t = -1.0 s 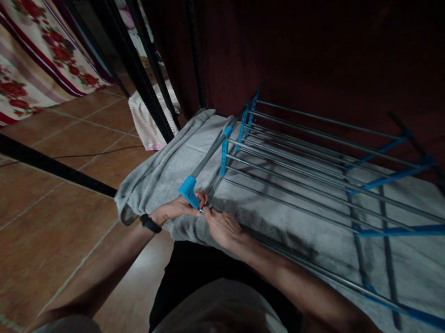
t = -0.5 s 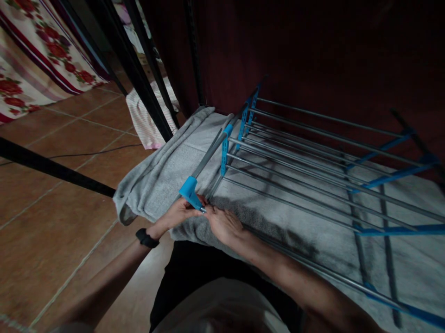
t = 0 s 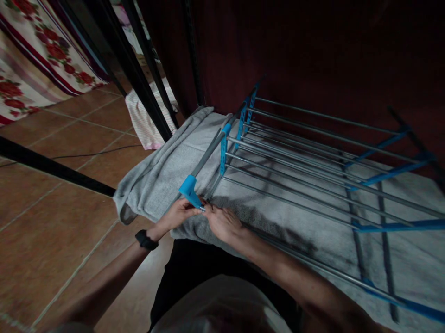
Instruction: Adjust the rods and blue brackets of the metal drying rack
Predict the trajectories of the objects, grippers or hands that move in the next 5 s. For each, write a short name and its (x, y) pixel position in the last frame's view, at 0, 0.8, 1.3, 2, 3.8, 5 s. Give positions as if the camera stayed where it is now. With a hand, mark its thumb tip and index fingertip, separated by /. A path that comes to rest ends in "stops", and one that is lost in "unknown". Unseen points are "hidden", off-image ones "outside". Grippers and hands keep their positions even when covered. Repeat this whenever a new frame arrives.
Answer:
metal drying rack with blue brackets: (292, 177) (289, 171) stops
left hand: (203, 212)/(203, 208) (203, 214)/(202, 206) (220, 249)/(235, 244) (259, 244)/(282, 241) (275, 245)/(285, 249) unknown
right hand: (207, 213)/(206, 212) (201, 215)/(204, 207) (326, 294)/(315, 284) (378, 301)/(398, 292) (368, 291)/(365, 283) (365, 288)/(364, 287)

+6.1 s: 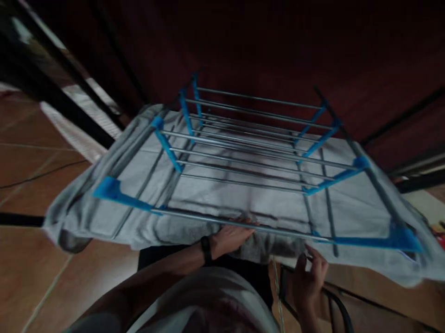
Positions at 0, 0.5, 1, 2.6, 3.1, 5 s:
left hand: (242, 235)/(256, 228) (217, 238)/(224, 229) (155, 224)/(154, 215) (164, 221)/(165, 215) (164, 222)/(165, 214) unknown
right hand: (301, 255)/(304, 245) (228, 240)/(221, 225) (201, 225)/(196, 222) (201, 227)/(201, 225) (200, 226)/(199, 224) (217, 226)/(217, 223)

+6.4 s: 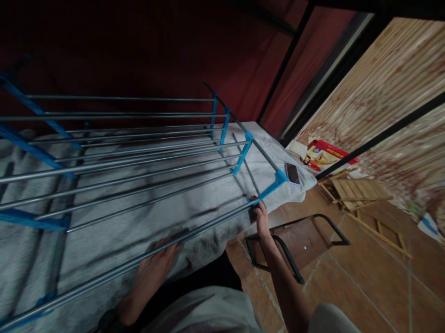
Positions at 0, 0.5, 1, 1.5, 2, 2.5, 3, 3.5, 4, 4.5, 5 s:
metal drying rack with blue brackets: (161, 164) (162, 165) (160, 164) (162, 164) (161, 164) (163, 165) (164, 173) stops
right hand: (256, 210)/(251, 200) (252, 209)/(250, 200) (251, 208)/(251, 199) (251, 208)/(250, 200) (250, 209)/(250, 200) (250, 208)/(250, 199) (213, 250)/(203, 242) (159, 261)/(153, 258) (156, 264)/(157, 259) (157, 264)/(162, 258) (156, 264)/(161, 260)

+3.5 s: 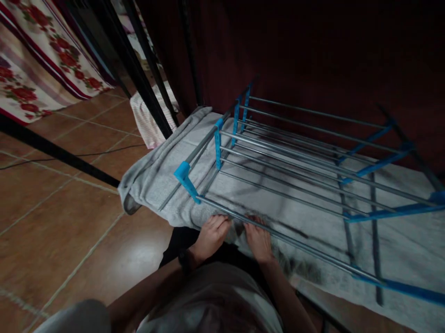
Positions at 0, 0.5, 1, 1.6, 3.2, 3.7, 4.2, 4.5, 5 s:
left hand: (226, 226)/(231, 223) (202, 206)/(201, 200) stops

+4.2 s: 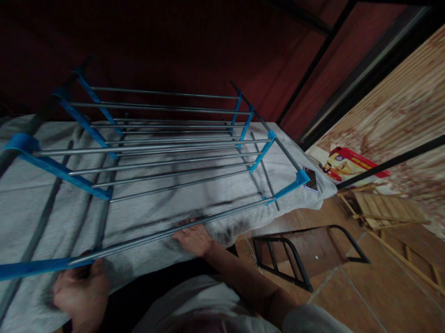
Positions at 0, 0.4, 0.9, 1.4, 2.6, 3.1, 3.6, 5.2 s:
left hand: (108, 255)/(100, 264) (107, 259)/(104, 254) (108, 260)/(106, 254) (108, 260)/(108, 255) unknown

